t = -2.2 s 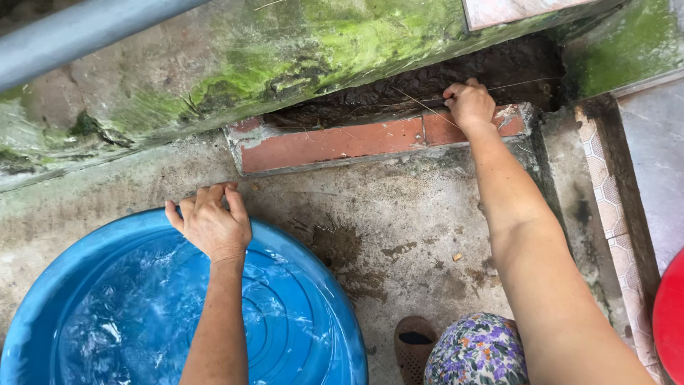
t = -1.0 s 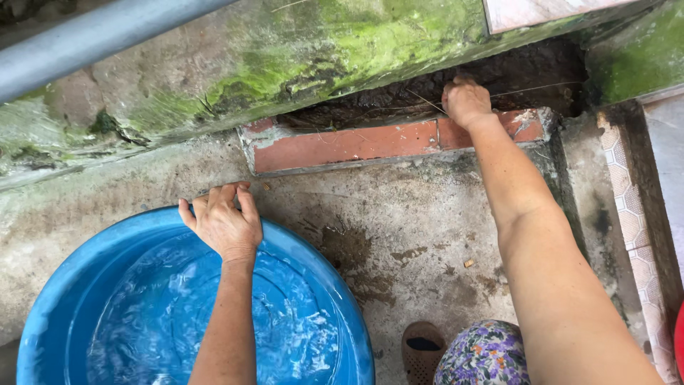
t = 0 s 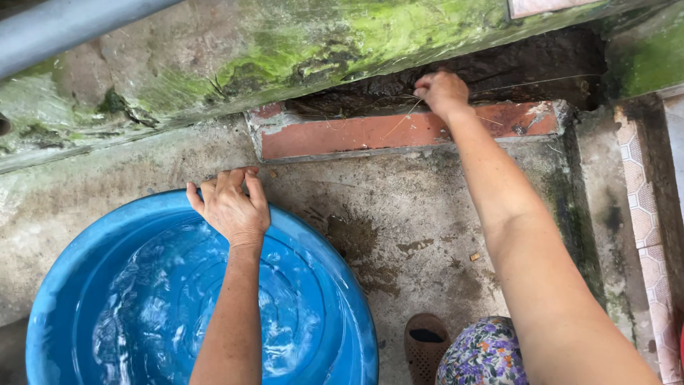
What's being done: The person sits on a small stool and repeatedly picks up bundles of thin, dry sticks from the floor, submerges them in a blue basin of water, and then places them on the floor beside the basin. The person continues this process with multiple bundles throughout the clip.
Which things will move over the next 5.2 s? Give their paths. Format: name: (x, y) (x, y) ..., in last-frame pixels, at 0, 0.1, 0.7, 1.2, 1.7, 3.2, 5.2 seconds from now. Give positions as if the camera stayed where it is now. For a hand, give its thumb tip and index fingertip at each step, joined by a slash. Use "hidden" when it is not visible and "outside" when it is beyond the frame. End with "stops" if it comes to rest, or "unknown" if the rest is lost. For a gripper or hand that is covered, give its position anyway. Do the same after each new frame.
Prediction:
thin straw scraps: (411, 109) (402, 111) (426, 109) (397, 123) (334, 110) hidden hidden
left hand: (249, 172)/(253, 173) (249, 173)/(255, 173) (249, 170)/(255, 170) (252, 163)/(252, 169) (259, 161)/(256, 164) (305, 192)/(296, 157) outside
right hand: (412, 92)/(413, 86) (401, 99)/(403, 93) (427, 101)/(427, 94) (394, 124)/(392, 116) (335, 114)/(331, 97) (398, 337)/(404, 334) outside

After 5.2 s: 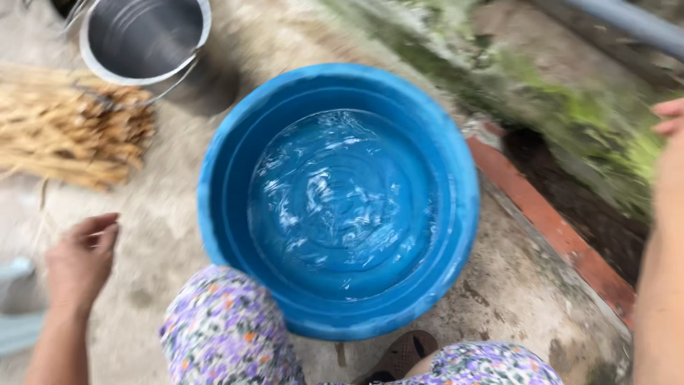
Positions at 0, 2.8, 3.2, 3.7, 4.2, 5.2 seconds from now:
left hand: (113, 232)/(111, 226) (200, 304)/(184, 289) (218, 294)/(206, 279) (218, 327)/(215, 312) (206, 336)/(204, 321) (118, 167)/(99, 172)
right hand: (664, 96)/(673, 77) (365, 258)/(377, 225) (350, 278)/(362, 255) (396, 231)/(409, 216) (433, 160)/(437, 185) (316, 243)/(335, 226)

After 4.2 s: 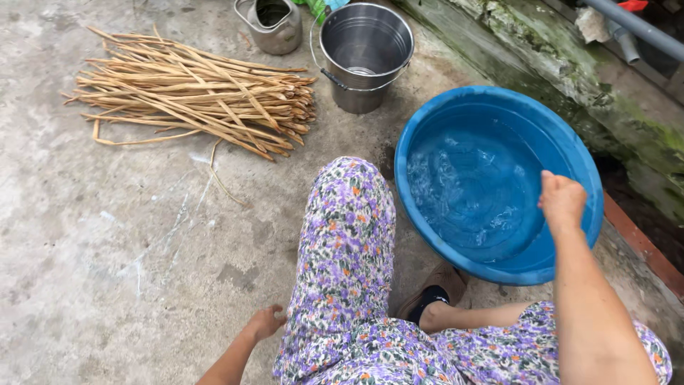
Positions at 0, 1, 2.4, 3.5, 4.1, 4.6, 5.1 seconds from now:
large pile of dry sticks: (198, 94) (198, 94) (200, 126) (195, 119) (194, 123) (201, 123) (201, 132)
left hand: (291, 318)/(282, 306) (239, 149)/(216, 153) (231, 148)/(212, 183) (215, 171)/(222, 166) (241, 170)/(231, 177) (220, 171)/(211, 177) (228, 211)/(197, 240)
right hand: (543, 173)/(540, 194) (420, 236)/(430, 225) (425, 248)/(439, 237) (411, 221)/(423, 212) (417, 230)/(428, 220) (412, 233)/(423, 222) (422, 257)/(434, 246)

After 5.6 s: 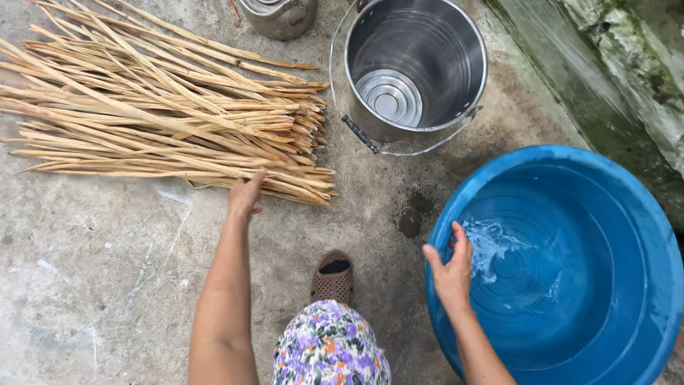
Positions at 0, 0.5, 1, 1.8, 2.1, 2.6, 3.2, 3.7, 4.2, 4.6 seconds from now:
large pile of dry sticks: (171, 115) (171, 115) (183, 138) (212, 257) (217, 252) (217, 252) (217, 252) (211, 250) (221, 237) (340, 204)
left hand: (262, 169)/(243, 177) (224, 126)/(238, 91) (233, 158)/(247, 114) (303, 243)/(278, 208) (251, 130)/(244, 88) (269, 108)/(276, 71) (243, 125)/(249, 108) (275, 184)/(266, 189) (306, 216)/(291, 178) (292, 220)/(283, 192)
right hand: (425, 249)/(455, 227) (420, 268)/(455, 238) (422, 280)/(457, 250) (422, 279)/(458, 248) (422, 281)/(457, 249) (418, 289)/(453, 258) (419, 286)/(453, 255) (417, 266)/(449, 235) (406, 252)/(442, 221) (424, 285)/(436, 270)

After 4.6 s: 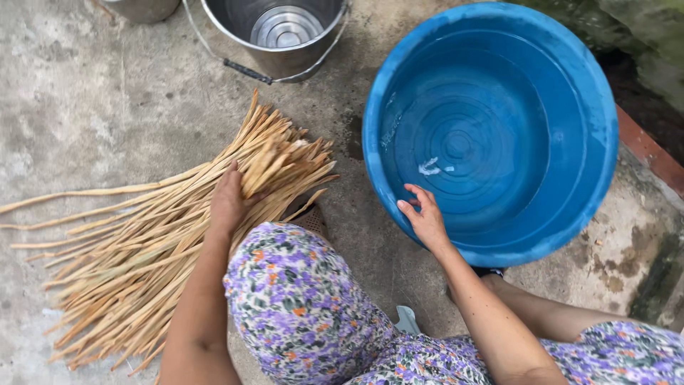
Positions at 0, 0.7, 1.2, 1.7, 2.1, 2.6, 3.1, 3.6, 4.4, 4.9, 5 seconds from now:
blue plastic basin: (489, 134) (490, 132) (471, 138) (474, 129) (503, 148) stops
small bundle of dry sticks: (219, 209) (324, 171) (608, 69) (423, 72) (404, 72) (406, 91) (398, 120) (402, 108) (401, 135) (400, 112) (411, 120)
right hand: (400, 203)/(407, 186) (373, 212)/(376, 182) (374, 203)/(371, 199) (344, 209)/(346, 197) (459, 170)/(454, 163) (400, 178)/(399, 179) (402, 179)/(399, 186) (395, 169)/(414, 161) (450, 181)/(433, 183) (389, 174)/(406, 160) (415, 177)/(411, 176)

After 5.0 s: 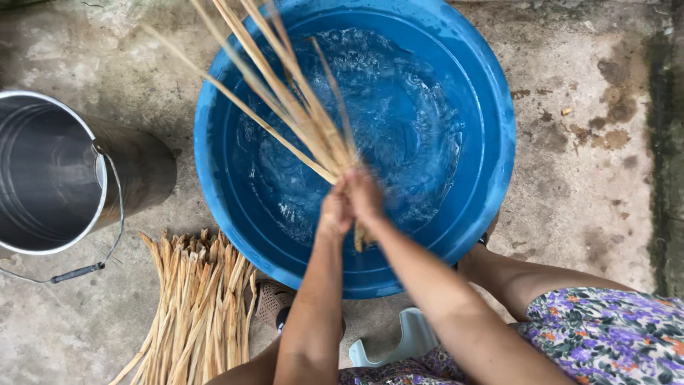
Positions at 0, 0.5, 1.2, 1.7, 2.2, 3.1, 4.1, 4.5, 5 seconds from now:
small bundle of dry sticks: (305, 123) (292, 118) (338, 135) (358, 138) (343, 140) (370, 157) (355, 188) (367, 195) (372, 176)
left hand: (337, 171)/(356, 165) (330, 169)/(350, 163) (368, 192)/(366, 192) (332, 160)/(358, 165) (341, 155)/(363, 155) (393, 190)/(386, 194) (343, 157)/(361, 153) (375, 173)/(383, 175) (376, 137)/(373, 137)
right hand: (348, 170)/(347, 168) (336, 175)/(342, 161) (375, 133)/(378, 131) (346, 162)/(352, 159) (350, 156)/(357, 139) (357, 158)/(364, 143) (352, 156)/(350, 140) (373, 137)/(372, 140) (368, 89)/(371, 69)

